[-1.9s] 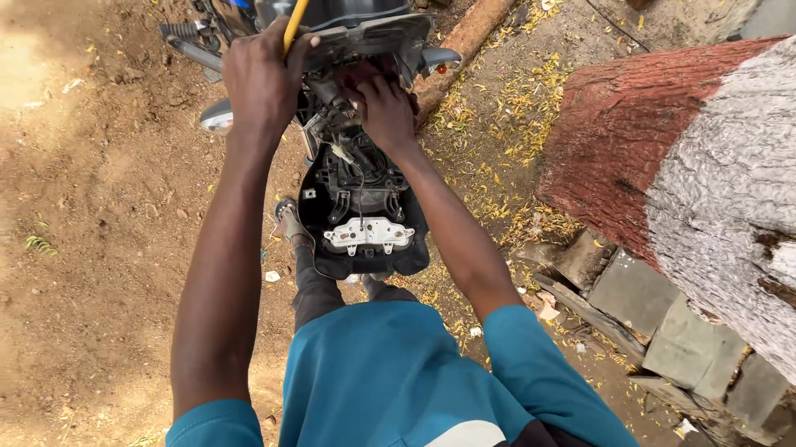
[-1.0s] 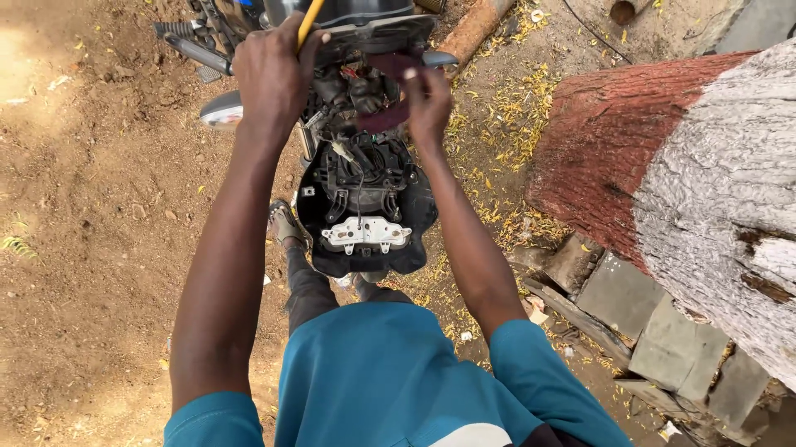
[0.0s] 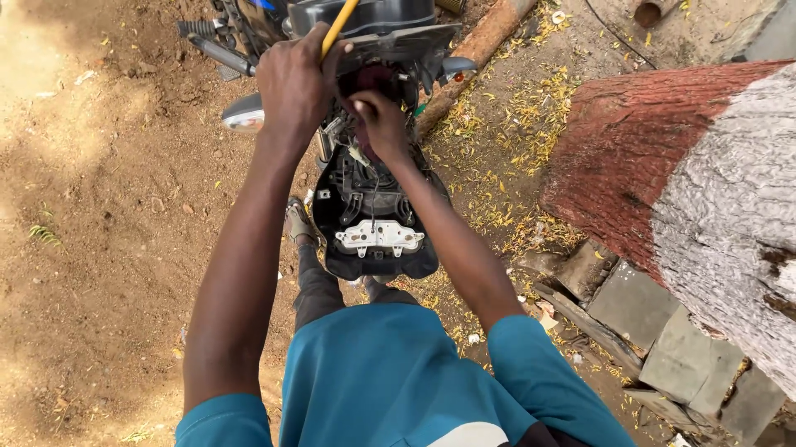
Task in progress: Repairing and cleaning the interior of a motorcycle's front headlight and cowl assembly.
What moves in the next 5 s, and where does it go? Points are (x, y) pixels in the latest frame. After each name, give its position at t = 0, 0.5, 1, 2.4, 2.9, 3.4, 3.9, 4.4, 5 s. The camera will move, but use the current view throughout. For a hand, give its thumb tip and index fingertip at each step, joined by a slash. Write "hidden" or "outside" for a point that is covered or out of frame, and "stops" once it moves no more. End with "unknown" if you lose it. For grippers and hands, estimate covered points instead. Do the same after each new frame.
maroon cleaning cloth: (371, 84) (363, 118) (378, 104) (369, 115) (353, 107) (345, 107) (349, 78) (341, 57) (312, 51)
yellow and green screwdrivers: (336, 27) (335, 29) (336, 22) outside (341, 22) (343, 17) (329, 21) (243, 42) (270, 101)
left hand: (345, 42)/(325, 32) (343, 44)/(323, 44) (340, 38)/(323, 36) (345, 46)/(331, 31) (352, 45)/(332, 18) (354, 44)/(333, 21) (350, 46)/(329, 15) (274, 48)/(272, 45) (296, 102)/(295, 92)
right hand: (352, 111)/(349, 107) (365, 140)/(363, 132) (384, 117)/(385, 108) (374, 100)/(367, 91) (369, 101)/(367, 86) (354, 102)/(352, 96) (308, 99)/(301, 74) (329, 110)/(303, 79) (353, 101)/(318, 82)

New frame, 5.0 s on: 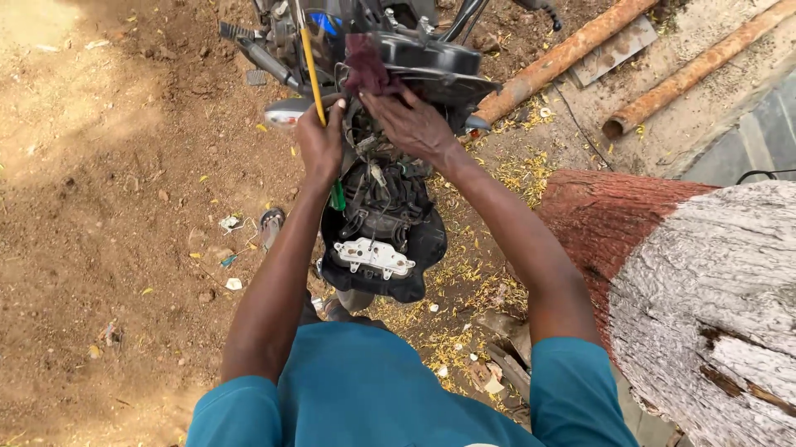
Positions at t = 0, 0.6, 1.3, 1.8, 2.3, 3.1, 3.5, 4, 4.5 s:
maroon cleaning cloth: (366, 67) (316, 74) (340, 73) (387, 78) (370, 71) (346, 144) (386, 129) (417, 112) (422, 110)
yellow and green screwdrivers: (317, 97) (280, 108) (296, 110) (294, 114) (304, 116) (312, 148) (342, 127) (372, 65) (372, 62)
left hand: (341, 104)/(340, 96) (306, 113)/(307, 108) (319, 121)/(320, 114) (317, 122)/(317, 121) (327, 125)/(330, 121) (326, 143)/(339, 151) (358, 135)/(360, 132) (389, 72)/(384, 67) (389, 74)/(385, 70)
right hand: (387, 117)/(364, 93) (337, 118)/(331, 96) (364, 117)/(355, 98) (398, 102)/(392, 94) (387, 109)/(373, 101) (343, 168)/(348, 156) (398, 135)/(407, 127) (413, 105)/(423, 104) (421, 108)/(429, 105)

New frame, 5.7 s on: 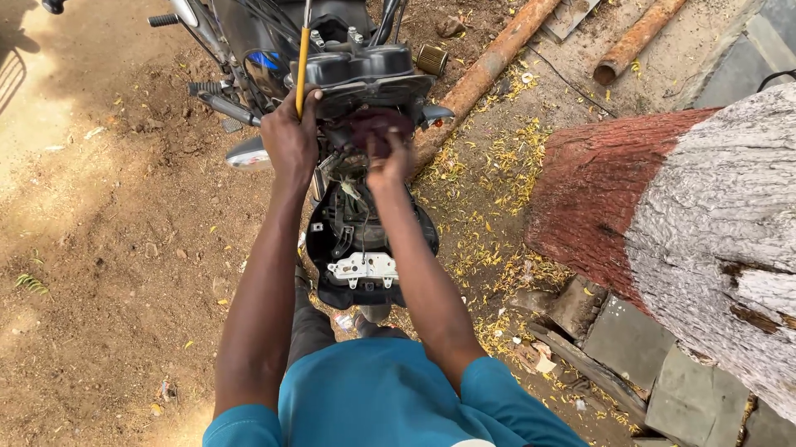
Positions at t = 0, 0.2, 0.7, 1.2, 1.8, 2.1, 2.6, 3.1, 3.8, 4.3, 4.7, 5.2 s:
maroon cleaning cloth: (379, 128) (421, 111) (359, 136) (288, 116) (294, 112) (298, 147) (288, 162) (284, 168) (281, 168) (301, 171) (285, 168) (298, 117)
yellow and green screwdrivers: (301, 84) (302, 84) (267, 105) (225, 203) (233, 191) (253, 162) (260, 185) (357, 163) (295, 159) (347, 157) (389, 170) (398, 187)
left hand: (316, 92)/(312, 86) (316, 95)/(314, 87) (291, 112)/(284, 92) (240, 195)/(260, 190) (248, 186)/(268, 184) (264, 159)/(269, 152) (255, 165)/(278, 179) (237, 186)/(271, 187) (274, 185)/(296, 167) (306, 192)/(316, 179) (274, 163)/(273, 160) (303, 111)/(276, 103)
right hand: (390, 130)/(399, 125) (436, 116)/(445, 110) (369, 133)/(371, 127) (272, 146)/(273, 111) (277, 160)/(289, 111) (291, 188)/(289, 158) (307, 226)/(312, 195) (349, 217)/(340, 214) (304, 213)/(306, 196) (325, 216)/(326, 209) (354, 220)/(356, 215) (365, 233)/(367, 229)

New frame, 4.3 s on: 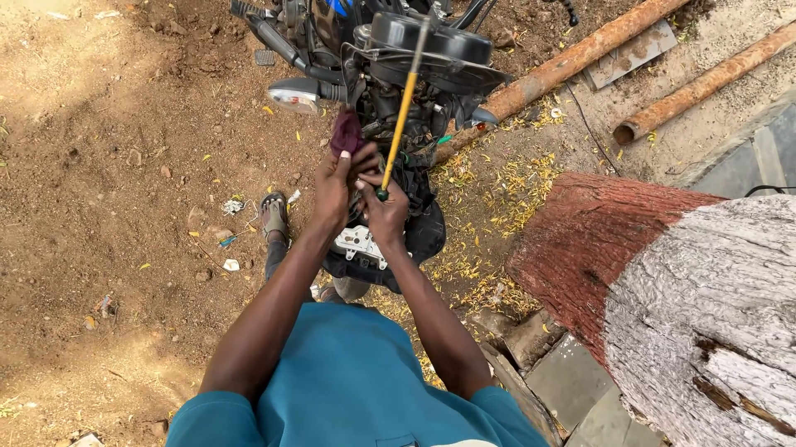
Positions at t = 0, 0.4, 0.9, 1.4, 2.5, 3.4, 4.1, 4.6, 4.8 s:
maroon cleaning cloth: (346, 133) (330, 125) (354, 78) (352, 71) (373, 77) (367, 81) stops
yellow and green screwdrivers: (398, 134) (432, 160) (433, 179) (424, 179) (429, 186) (427, 192) (421, 198) stops
left hand: (345, 156)/(357, 146) (322, 115)/(320, 112) (361, 74)/(338, 56) (346, 75)/(346, 65) (384, 98)/(386, 90) (364, 74)/(373, 71) (354, 74)/(386, 103) (358, 88)/(371, 100) (388, 111)/(390, 105)
right hand: (358, 185)/(359, 179) (382, 198)/(385, 194) (388, 214)/(390, 210) (382, 215)/(384, 212) (387, 221)/(389, 220) (386, 226)/(387, 225) (383, 233)/(384, 230) stops

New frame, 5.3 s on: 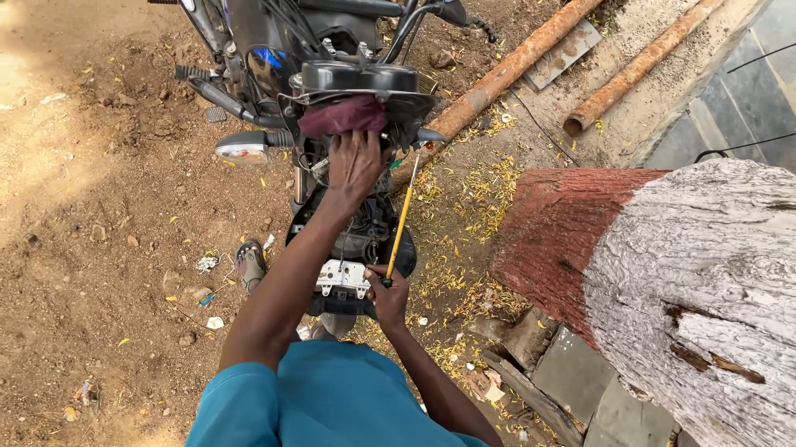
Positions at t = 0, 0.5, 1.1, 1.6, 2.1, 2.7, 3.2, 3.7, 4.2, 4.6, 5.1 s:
maroon cleaning cloth: (342, 117) (382, 112) (327, 104) (385, 107) (395, 109) (398, 117) (292, 124) (300, 113) (333, 137) (330, 136) (356, 130)
yellow and green screwdrivers: (399, 233) (398, 234) (404, 237) (413, 244) (418, 246) (416, 244) (409, 239) (406, 240) (407, 242) (416, 249) (422, 251)
left hand: (395, 148)/(371, 126) (403, 147)/(401, 117) (349, 136)/(336, 125) (387, 129)/(391, 120) (393, 136)/(392, 128) (382, 142)/(403, 124) (322, 147)/(318, 128) (319, 124)/(313, 129) (341, 140)/(339, 130) (369, 142)/(343, 118) (345, 135)/(354, 130)
right hand: (367, 272)/(368, 269) (365, 272)/(366, 269) (370, 275)/(370, 272) (377, 278)/(377, 275) (382, 278)/(383, 275) (380, 276)/(381, 274) (376, 275)/(377, 272) (372, 275)/(373, 273) (373, 277)/(374, 274) (381, 281)/(382, 278) (386, 280)/(388, 277)

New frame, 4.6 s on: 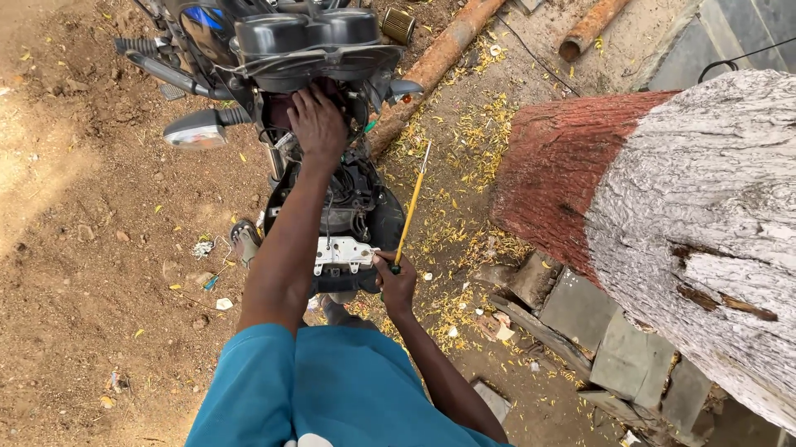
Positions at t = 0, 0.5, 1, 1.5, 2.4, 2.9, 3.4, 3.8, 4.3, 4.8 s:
maroon cleaning cloth: (296, 106) (324, 95) (336, 99) (345, 101) (371, 205) (387, 271) (350, 264) (231, 47) hidden hidden
yellow and green screwdrivers: (408, 220) (414, 220) (416, 226) (418, 223) (407, 198) (426, 208) (426, 217) (432, 228) (399, 237) (387, 226)
left hand: (340, 107)/(307, 82) (313, 102)/(322, 95) (337, 92)/(337, 78) (345, 113)/(339, 103) (354, 239)/(353, 234) (392, 252)/(390, 242) (346, 257)/(347, 243) (225, 27)/(221, 13) unknown
right hand: (375, 257)/(376, 254) (380, 256)/(382, 252) (383, 260)/(384, 257) (384, 261)/(386, 257) (371, 239)/(371, 232) (390, 253)/(388, 249) (391, 260)/(390, 254) (386, 264)/(387, 259) (350, 269)/(354, 265) (339, 258)/(340, 254)

